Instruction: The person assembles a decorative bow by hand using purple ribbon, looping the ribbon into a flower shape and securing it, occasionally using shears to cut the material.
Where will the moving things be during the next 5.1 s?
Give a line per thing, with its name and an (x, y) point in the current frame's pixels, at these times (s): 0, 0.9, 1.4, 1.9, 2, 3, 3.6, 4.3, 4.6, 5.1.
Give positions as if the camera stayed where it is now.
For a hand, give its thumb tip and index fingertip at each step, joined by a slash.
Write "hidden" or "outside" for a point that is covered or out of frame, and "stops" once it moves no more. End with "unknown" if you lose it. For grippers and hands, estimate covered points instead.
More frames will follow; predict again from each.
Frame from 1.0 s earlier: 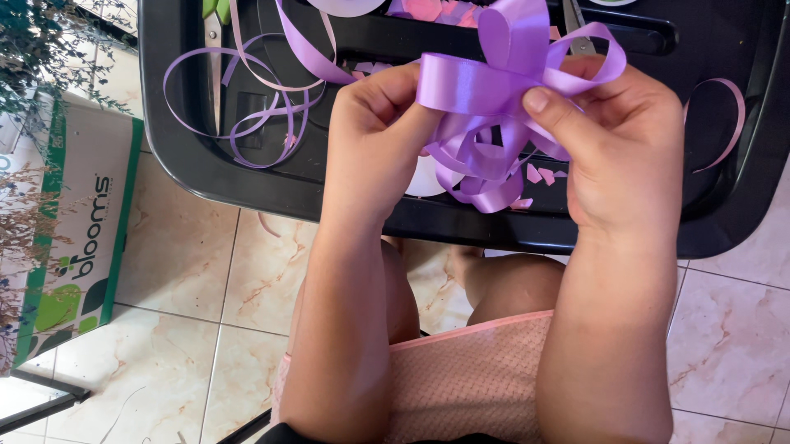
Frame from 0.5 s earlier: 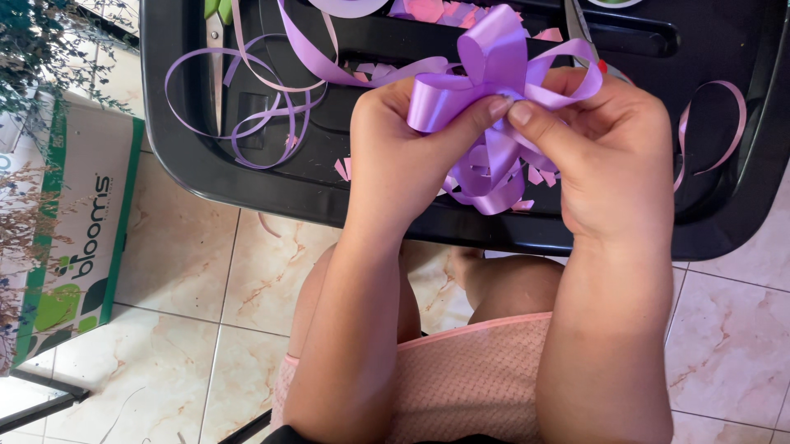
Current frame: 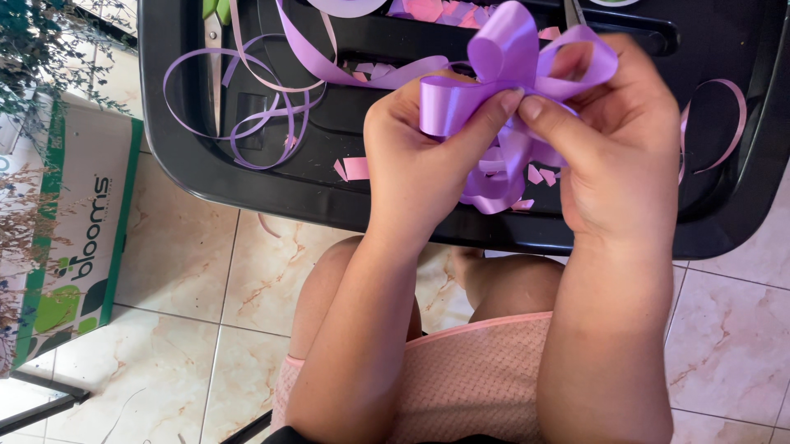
purple ribbon bow: (513, 81) (360, 47) (290, 30) (265, 30) (226, 50) outside outside (416, 148) (428, 158) (430, 168)
red-handled scissors: (576, 25) (591, 58) (575, 33) (470, 127) (486, 110) (503, 92) (505, 75) (532, 83) (528, 75) (528, 75)
left hand: (512, 99)/(489, 117) (350, 50)/(327, 113) (271, 40)/(267, 93) (256, 49)/(245, 61) (221, 70)/(209, 78) outside outside (396, 147)/(381, 168) (417, 158)/(364, 191) (402, 159)/(407, 159)
right hand: (521, 101)/(559, 65) (581, 90)/(626, 60) (613, 106)/(537, 55) (519, 198)/(435, 170) (525, 160)/(443, 141) (528, 102)/(460, 120) (529, 65)/(472, 118) (519, 107)/(558, 74) (471, 165)/(494, 102) (479, 208)/(469, 127)

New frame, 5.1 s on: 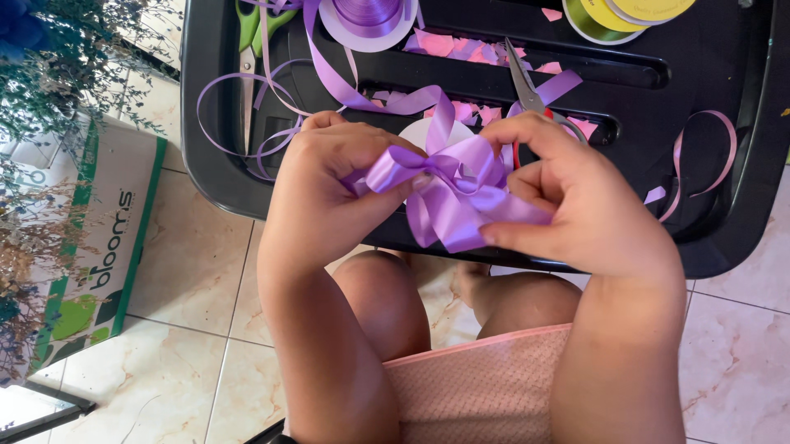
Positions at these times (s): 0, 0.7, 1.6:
left hand: (420, 177)/(425, 177) (427, 178)/(404, 198) (431, 187)/(398, 196)
right hand: (487, 222)/(478, 150) (535, 164)/(497, 168) (505, 170)/(519, 178)

